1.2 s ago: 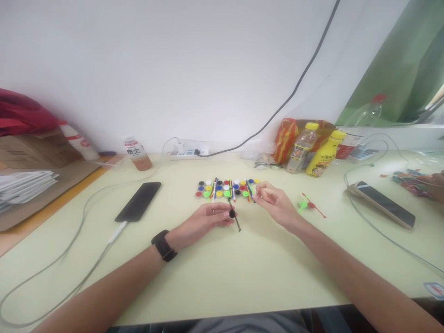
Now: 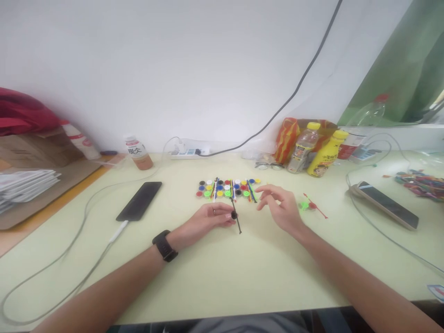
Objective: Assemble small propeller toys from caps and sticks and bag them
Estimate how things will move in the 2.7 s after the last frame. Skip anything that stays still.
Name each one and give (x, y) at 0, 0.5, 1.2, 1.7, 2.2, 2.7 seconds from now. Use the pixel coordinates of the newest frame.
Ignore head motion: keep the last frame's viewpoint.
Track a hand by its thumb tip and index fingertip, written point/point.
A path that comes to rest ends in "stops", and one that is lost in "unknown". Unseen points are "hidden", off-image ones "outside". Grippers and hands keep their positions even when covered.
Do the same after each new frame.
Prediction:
black propeller toy: (234, 215) (237, 220) (276, 220) (300, 218) stops
left hand: (232, 216)/(236, 213) (236, 220)/(241, 217) (238, 227)/(240, 221) (239, 228)/(238, 231) (252, 217)/(234, 231) (253, 212)/(249, 228)
right hand: (266, 197)/(256, 196) (243, 220)/(234, 221) (276, 224)/(276, 224) (294, 211)/(293, 210) (232, 195)/(233, 210) (228, 196)/(231, 198)

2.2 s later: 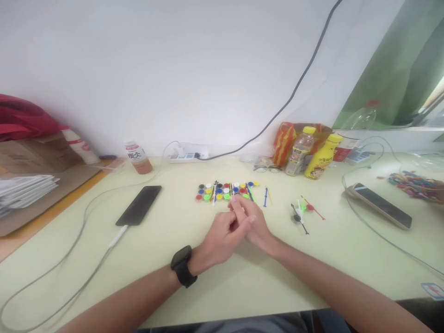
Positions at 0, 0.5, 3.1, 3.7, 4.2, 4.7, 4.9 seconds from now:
left hand: (252, 220)/(234, 233) (253, 215)/(249, 230) (255, 224)/(256, 207) (226, 194)/(226, 221) (234, 199)/(243, 232) (235, 202)/(242, 208) (232, 201)/(227, 206)
right hand: (232, 198)/(233, 212) (229, 199)/(231, 201) (218, 215)/(219, 215) (224, 229)/(230, 232) (227, 211)/(238, 257) (224, 210)/(236, 247) (254, 194)/(255, 201)

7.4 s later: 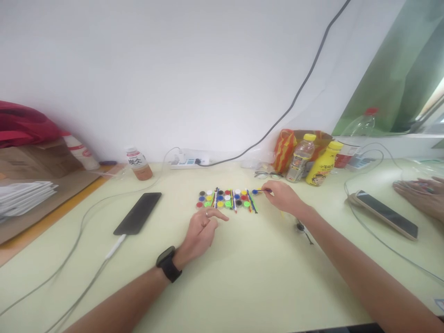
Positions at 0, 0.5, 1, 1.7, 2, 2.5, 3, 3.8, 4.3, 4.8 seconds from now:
blue stick: (262, 191) (276, 213) (246, 230) (233, 235) (233, 232) (241, 232) (240, 229) (242, 231) (241, 231) (255, 232)
blue cap: (255, 192) (268, 217) (240, 237) (238, 233) (237, 229) (240, 231) (237, 224) (239, 225) (238, 227) (267, 229)
left hand: (216, 222)/(212, 246) (231, 226)/(233, 228) (243, 248)/(247, 235) (245, 239)/(246, 233) (241, 234)/(243, 230) (240, 234)/(239, 234) (236, 227)/(237, 222) (238, 229)/(239, 225) (239, 231)/(239, 227) (235, 221)/(239, 227)
right hand: (268, 193)/(263, 195) (282, 213)/(282, 218) (252, 228)/(250, 235) (244, 235)/(244, 233) (245, 234)/(247, 235) (245, 232)/(246, 233) (251, 218)/(245, 204) (245, 226)/(249, 225) (242, 230)/(243, 228) (258, 235)/(261, 235)

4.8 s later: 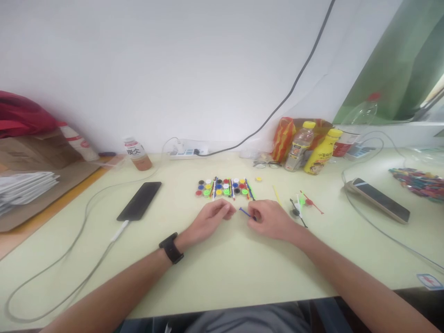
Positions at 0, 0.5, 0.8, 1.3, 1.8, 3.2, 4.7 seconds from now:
blue stick: (250, 216) (295, 216) (307, 221) stops
blue cap: (263, 215) (289, 216) (304, 216) stops
yellow stick: (275, 193) (275, 193) (275, 193) hidden hidden hidden (247, 223)
yellow cap: (259, 179) (259, 179) (259, 179) (259, 179) (259, 179) (259, 179) (240, 228)
left hand: (232, 208)/(236, 213) (230, 204)/(229, 222) (229, 205)/(227, 221) (233, 212)/(232, 223) (237, 220)/(240, 216) (237, 222)/(240, 222) (242, 235)/(242, 228)
right hand: (254, 221)/(257, 221) (296, 213)/(297, 212) (285, 196)/(283, 195) (279, 196)/(275, 201) (278, 195)/(262, 187) (275, 188)/(267, 188) (265, 223)/(264, 228)

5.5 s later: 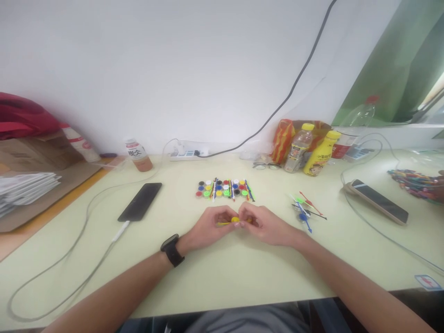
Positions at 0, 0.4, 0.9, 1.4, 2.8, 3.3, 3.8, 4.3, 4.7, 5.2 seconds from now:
yellow stick: (230, 222) (233, 219) (236, 218) (235, 213) (238, 217) (238, 216) (235, 213) (236, 212) (238, 218) (237, 214)
yellow cap: (235, 219) (236, 217) (235, 212) stops
left hand: (243, 225)/(243, 223) (240, 221)/(239, 220) (236, 217)/(236, 214) (234, 213)/(232, 211) (235, 218)/(234, 213) stops
right hand: (243, 225)/(245, 224) (243, 222)/(245, 225) (246, 209)/(242, 204) (249, 206)/(261, 229) (252, 196)/(261, 221) (238, 214)/(237, 209) (250, 204)/(261, 229) (239, 214)/(237, 206) (247, 207)/(244, 189) (242, 210)/(248, 213)

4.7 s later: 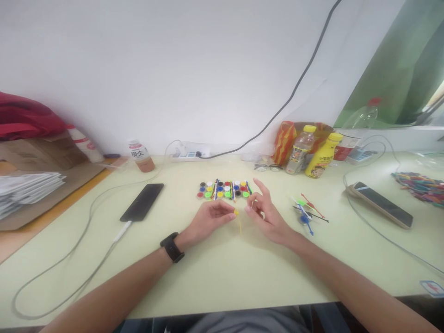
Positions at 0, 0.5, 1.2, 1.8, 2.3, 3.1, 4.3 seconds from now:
black propeller toy: (308, 213) (308, 213) (308, 213) (308, 213) (308, 213) (288, 212) hidden
blue stick: (307, 221) (307, 221) (307, 221) (307, 221) (307, 221) (294, 217) hidden
yellow stick: (239, 219) (238, 216) (239, 218) (241, 221) (254, 216) (264, 217) (278, 214)
yellow cap: (237, 213) (237, 213) (237, 213) (238, 215) (247, 214) (260, 214) (282, 213)
green propeller toy: (302, 203) (302, 203) (302, 203) (302, 203) (302, 203) (278, 203) (286, 210)
white propeller toy: (298, 206) (298, 206) (298, 206) (298, 206) (298, 206) (282, 210) hidden
right hand: (248, 209)/(245, 190) (243, 212)/(249, 215) (247, 207)/(245, 200) (240, 213)/(242, 213) (253, 221)/(250, 216) (282, 218)/(277, 201) (286, 217)/(280, 214)

